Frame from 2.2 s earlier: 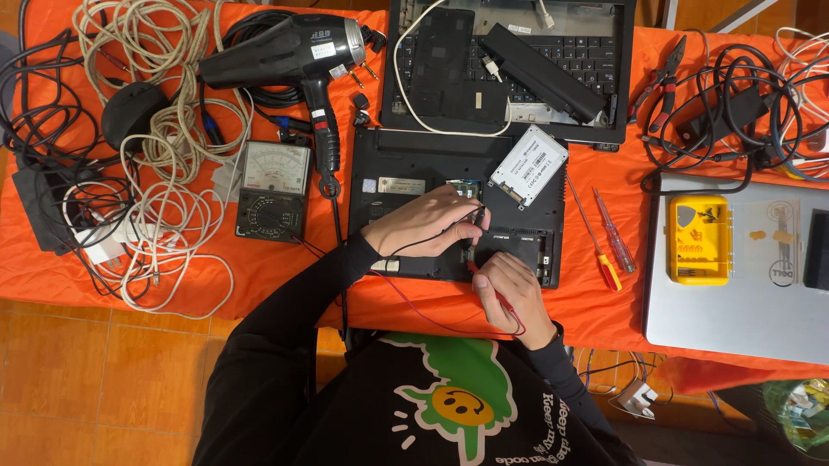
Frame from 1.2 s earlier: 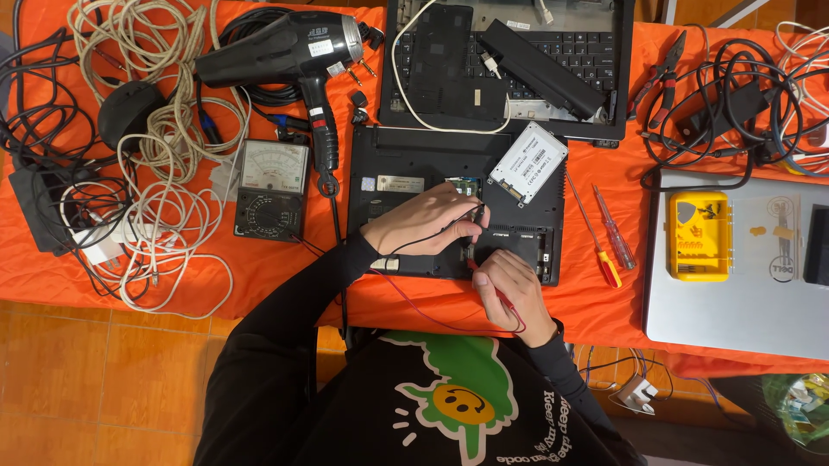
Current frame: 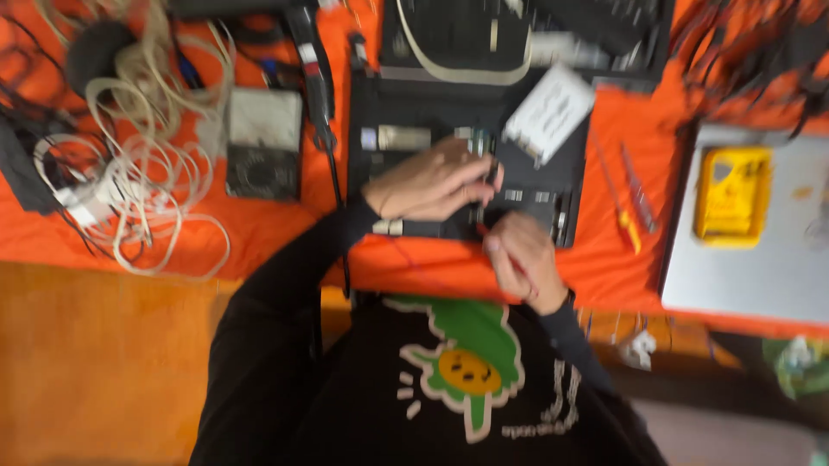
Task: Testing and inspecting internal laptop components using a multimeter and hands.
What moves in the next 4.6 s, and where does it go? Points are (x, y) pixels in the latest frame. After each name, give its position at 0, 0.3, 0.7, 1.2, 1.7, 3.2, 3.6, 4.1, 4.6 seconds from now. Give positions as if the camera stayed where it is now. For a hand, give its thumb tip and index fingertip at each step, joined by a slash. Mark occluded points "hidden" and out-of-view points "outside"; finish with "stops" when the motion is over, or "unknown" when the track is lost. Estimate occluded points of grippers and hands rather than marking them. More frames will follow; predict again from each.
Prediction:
black multimeter probe: (490, 175) (486, 173) (488, 175) (491, 199) (479, 202) (483, 205) (487, 205) (487, 194) (489, 184)
left hand: (488, 195)/(491, 186) (488, 193)/(488, 181) (490, 196)/(492, 182) (492, 213)/(491, 201) (482, 212)/(475, 211) (485, 218)/(478, 214) (489, 217)/(481, 213) (485, 207)/(487, 196) (489, 204)/(493, 188)

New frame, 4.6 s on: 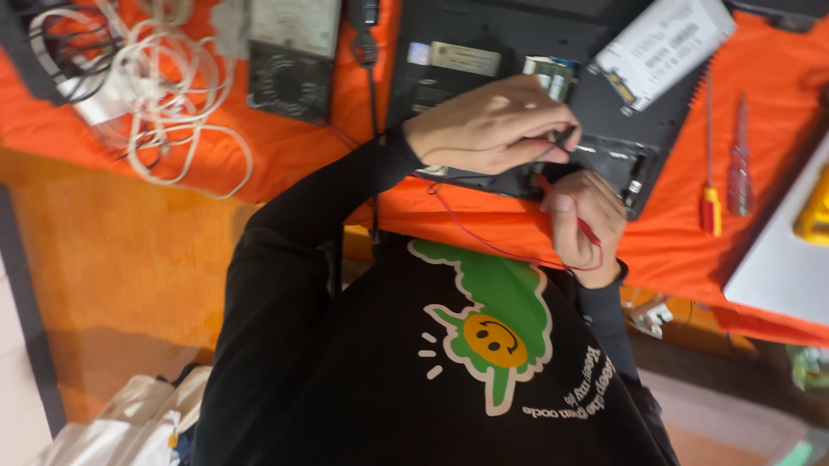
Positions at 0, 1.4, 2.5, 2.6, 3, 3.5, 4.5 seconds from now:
black multimeter probe: (561, 136) (571, 110) (553, 93) (555, 100) (556, 112) (556, 117) (556, 119)
red multimeter probe: (570, 214) (571, 219) (570, 217) (571, 216) (570, 214) (598, 207) (607, 205)
left hand: (556, 161)/(565, 141) (559, 132)/(580, 94) (556, 118)/(558, 107) (555, 122)/(558, 114) (557, 134)/(562, 125) (564, 146)/(569, 130) (557, 131)/(563, 121)
right hand: (558, 192)/(555, 203) (561, 197)/(558, 201) (556, 196)/(548, 189) (557, 195)/(549, 188) (557, 192)/(547, 187) (587, 190)/(581, 180) (598, 188)/(592, 173)

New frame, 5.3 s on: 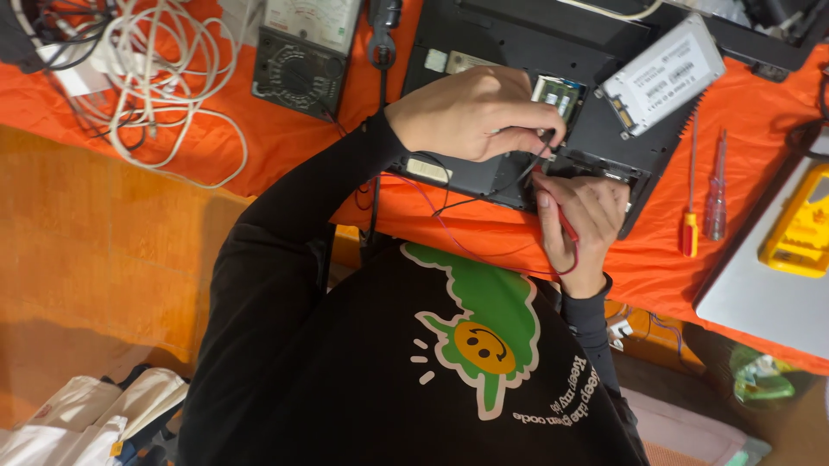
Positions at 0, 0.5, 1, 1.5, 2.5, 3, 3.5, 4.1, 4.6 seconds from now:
black multimeter probe: (547, 137) (552, 120) (566, 136) (567, 145) (564, 125) (565, 126) (573, 116) stops
red multimeter probe: (558, 210) (587, 216) (601, 214) (601, 211) (598, 213) (601, 216) (603, 215) (594, 216) (593, 216)
left hand: (545, 154)/(547, 139) (558, 147)/(559, 134) (565, 157)/(564, 150) (567, 161)/(566, 154) (572, 142)/(573, 131) (571, 142)/(573, 134) (582, 144)/(579, 122) (584, 144)/(581, 123) (580, 149)/(577, 130)
right hand: (543, 190)/(540, 179) (567, 197)/(567, 179) (585, 198)/(590, 170) (588, 197)/(592, 168) (589, 195)/(586, 179) (591, 198)/(586, 180) (592, 200)/(588, 185) (582, 194)/(579, 182) (584, 196)/(579, 183)

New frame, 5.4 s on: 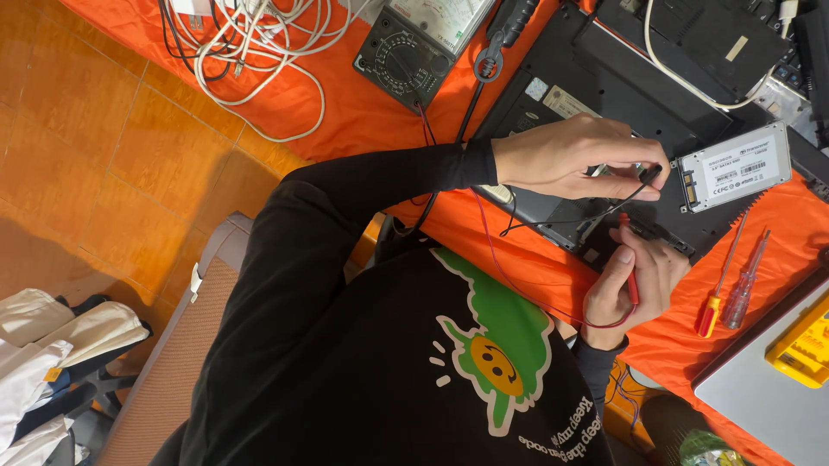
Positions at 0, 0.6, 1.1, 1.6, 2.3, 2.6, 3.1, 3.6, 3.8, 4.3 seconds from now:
black multimeter probe: (650, 173) (648, 174) (651, 179) (650, 179) (649, 179) (649, 178) (641, 277) (628, 284) (625, 280) (617, 279)
red multimeter probe: (630, 264) (633, 265) (629, 259) (637, 262) (634, 260) (636, 259) (661, 260) (640, 271) (640, 266) (634, 264)
left hand: (639, 199)/(646, 183) (641, 199)/(648, 183) (641, 203)/(651, 187) (642, 202)/(649, 188) (641, 200)/(650, 186) (640, 202)/(649, 188) (627, 283)/(657, 273) (419, 86)/(399, 56) (420, 76)/(407, 53) (421, 72)/(403, 60)
right hand: (627, 245)/(621, 228) (629, 247)/(621, 232) (628, 246)/(624, 223) (633, 248)/(624, 227) (632, 243)/(624, 226) (634, 247)/(627, 225) (624, 249)/(634, 249) (612, 254)/(625, 249) (608, 252)/(619, 249) (598, 248)/(611, 248)

